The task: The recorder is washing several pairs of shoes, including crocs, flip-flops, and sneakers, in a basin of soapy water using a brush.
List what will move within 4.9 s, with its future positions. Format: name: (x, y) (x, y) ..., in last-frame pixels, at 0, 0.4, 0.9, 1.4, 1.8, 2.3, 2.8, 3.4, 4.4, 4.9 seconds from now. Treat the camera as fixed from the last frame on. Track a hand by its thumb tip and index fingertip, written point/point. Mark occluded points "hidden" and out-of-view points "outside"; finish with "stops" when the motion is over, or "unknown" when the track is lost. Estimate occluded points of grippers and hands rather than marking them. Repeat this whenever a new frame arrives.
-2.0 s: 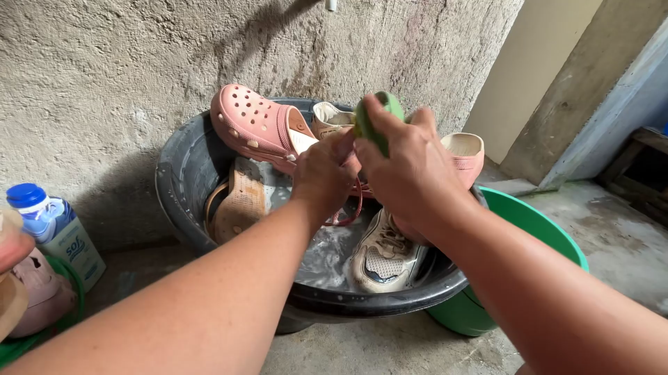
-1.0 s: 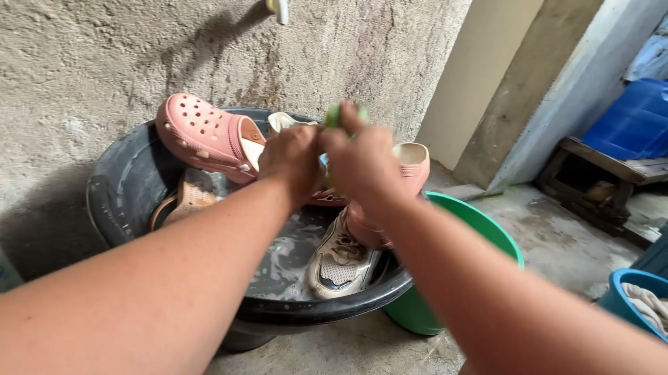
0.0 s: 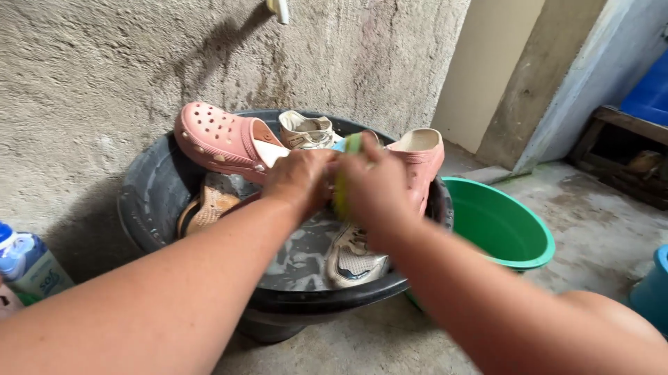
pink leopard-print flip-flop: (245, 203) (346, 169) (354, 178) (351, 181) (343, 175) (332, 168) (263, 214) (231, 218) (251, 213) (256, 207)
green scrub brush: (347, 172) (372, 174) (380, 177) (372, 178) (354, 173) (359, 160) (295, 208) (267, 215) (303, 220) (298, 164)
left hand: (326, 170)/(343, 165) (328, 179)/(350, 159) (337, 189)/(361, 169) (333, 185)/(355, 166) (341, 175)/(350, 164) (345, 171)/(345, 146) (253, 194)/(252, 163) (218, 200)/(207, 191) (210, 191)/(210, 195) (242, 207)/(241, 179)
right hand: (350, 159)/(349, 156) (360, 150)/(346, 161) (370, 151)/(360, 161) (367, 145)/(355, 145) (367, 152)/(375, 135) (359, 139)/(362, 126) (280, 182)/(278, 166) (245, 194)/(249, 176) (299, 197)/(291, 210) (310, 138)/(282, 142)

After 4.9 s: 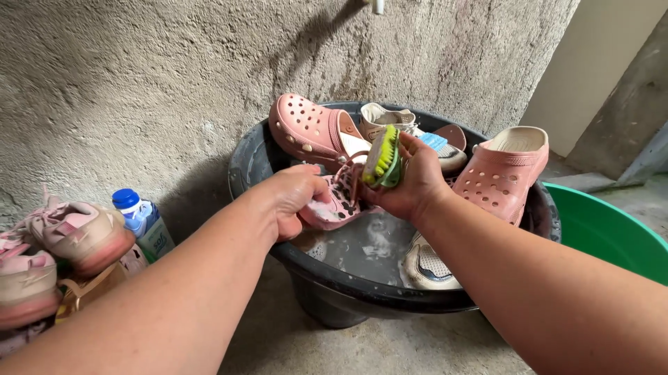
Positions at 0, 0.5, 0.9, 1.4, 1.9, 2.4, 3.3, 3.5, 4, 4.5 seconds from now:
pink leopard-print flip-flop: (339, 198) (344, 164) (324, 165) (305, 106) (325, 119) (299, 144) (373, 172) (356, 190) (363, 187) (309, 106)
green scrub brush: (384, 158) (388, 107) (392, 222) (325, 157) (347, 157) (359, 207) (403, 84) (390, 123) (387, 106) (381, 105)
left hand: (328, 196)/(326, 169) (344, 167)/(365, 173) (314, 128)/(350, 158) (302, 122)/(353, 141) (311, 126)/(368, 139) (281, 124)/(318, 138) (370, 137)/(384, 165) (364, 144)/(376, 163) (365, 145)/(374, 163) (291, 106)/(282, 105)
right hand: (400, 133)/(370, 136) (409, 84)/(373, 87) (375, 171)/(369, 187) (334, 155)/(330, 137) (349, 168)/(353, 141) (354, 222)/(348, 199) (387, 99)/(387, 90) (375, 143)/(371, 125) (372, 122)/(383, 104) (369, 128)/(375, 78)

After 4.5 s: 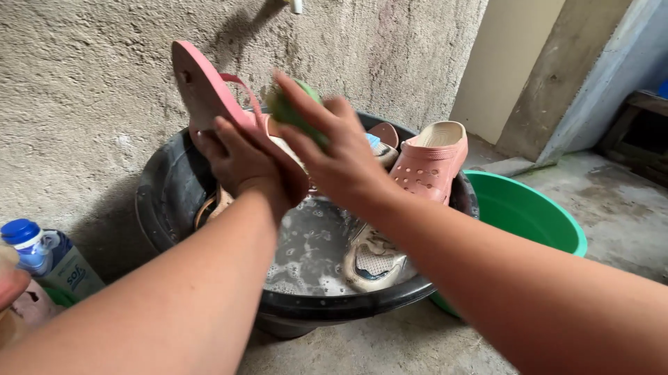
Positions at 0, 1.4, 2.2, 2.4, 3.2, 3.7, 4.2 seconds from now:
pink leopard-print flip-flop: (232, 117) (204, 99) (214, 152) (235, 149) (309, 180) (298, 188) (293, 191)
green scrub brush: (297, 112) (281, 142) (333, 216) (319, 276) (319, 98) (311, 127) (330, 171)
left hand: (209, 118)/(204, 117) (246, 107)/(201, 123) (176, 131)/(220, 111) (200, 130)/(240, 120) (301, 158)/(323, 171) (293, 163)/(312, 169) (283, 162)/(295, 165)
right hand: (288, 137)/(288, 86) (287, 119)/(290, 114) (308, 188)/(332, 171) (293, 279)/(302, 242) (300, 105)/(316, 91) (299, 134)/(310, 123) (312, 166)/(334, 154)

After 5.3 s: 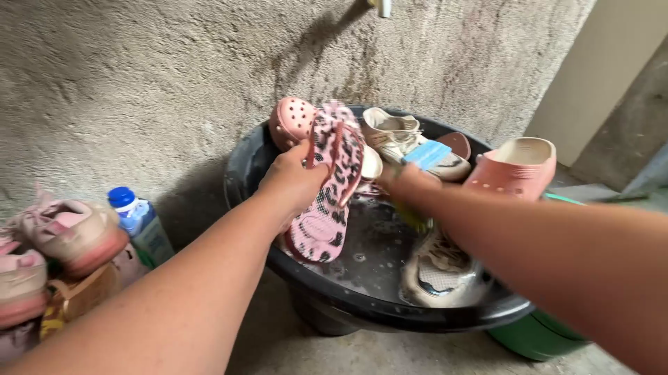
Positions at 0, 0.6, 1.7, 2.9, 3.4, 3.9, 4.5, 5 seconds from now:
pink leopard-print flip-flop: (332, 182) (347, 177) (352, 153) (257, 109) (337, 164) (347, 256) (348, 249) (372, 186)
green scrub brush: (409, 208) (361, 151) (386, 124) (437, 160) (383, 274) (378, 274) stops
left hand: (333, 169)/(327, 150) (319, 147)/(344, 156) (311, 106)/(351, 114) (237, 113)/(279, 115) (329, 114)/(355, 133) (356, 223)/(344, 228) (355, 217)/(352, 226) (381, 137)/(361, 135)
right hand: (389, 194)/(390, 175) (354, 137)/(354, 130) (360, 137)/(376, 104) (365, 178)/(395, 109) (352, 246)/(352, 255) (403, 199)/(393, 203) (376, 205)/(373, 208) (401, 140)/(400, 134)

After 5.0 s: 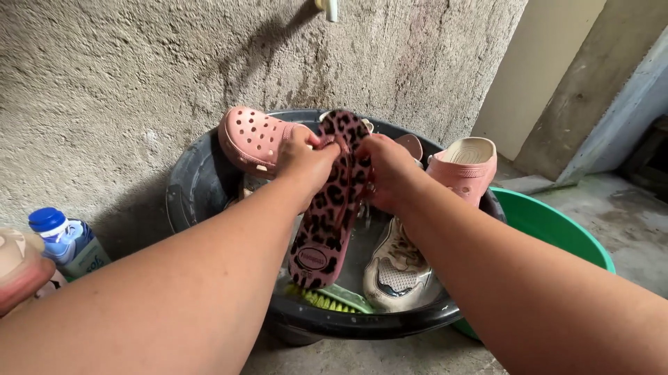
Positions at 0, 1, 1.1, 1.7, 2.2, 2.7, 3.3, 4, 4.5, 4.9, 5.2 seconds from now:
pink leopard-print flip-flop: (332, 198) (346, 191) (341, 187) (295, 195) (265, 131) (259, 129) (287, 122) (368, 106) (273, 169) (274, 184) (269, 192)
left hand: (338, 149)/(318, 147) (345, 137)/(338, 148) (340, 149)/(329, 149) (290, 187)/(281, 179) (266, 128)/(253, 128) (275, 144)/(247, 138) (280, 111)/(259, 114) (360, 106)/(363, 127) (236, 136)/(235, 149) (246, 154)/(240, 155) (256, 165)/(247, 162)
right hand: (358, 151)/(357, 145) (365, 114)/(362, 116) (366, 113)/(360, 120) (355, 189)/(336, 187) (359, 179)/(356, 180) (293, 124)/(269, 135) (294, 176)/(332, 155) (376, 139)/(355, 165) (358, 203)/(340, 214) (305, 120)/(285, 123) (315, 251)/(316, 245)

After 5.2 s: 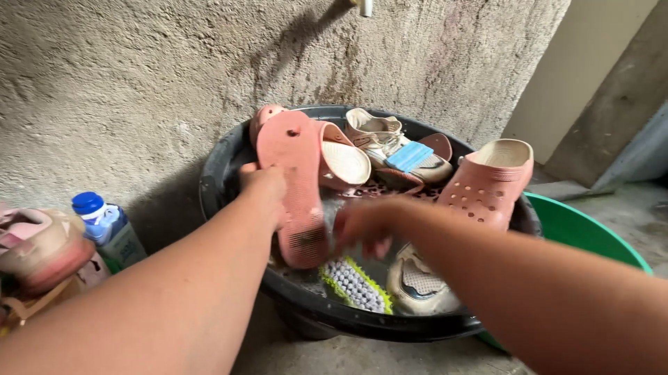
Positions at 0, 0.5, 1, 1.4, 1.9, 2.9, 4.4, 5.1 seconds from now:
pink leopard-print flip-flop: (295, 187) (290, 192) (300, 195) (301, 195) (338, 226) (344, 226) (363, 219) (349, 225)
green scrub brush: (357, 285) (377, 221) (370, 204) (408, 174) (324, 144) (375, 184) (402, 214) (375, 206)
left hand: (284, 160)/(275, 157) (271, 169)/(271, 172) (292, 163)/(299, 168) (297, 167)/(304, 173) (333, 180)/(315, 152) (345, 207)/(337, 158) (319, 168)/(353, 173) (331, 167)/(341, 169)
right hand: (339, 250)/(339, 243) (355, 222)/(360, 222) (369, 182)/(362, 190) (393, 165)/(405, 148) (319, 160)/(314, 130) (363, 160)/(364, 163) (384, 173)/(363, 184) (357, 194)/(362, 175)

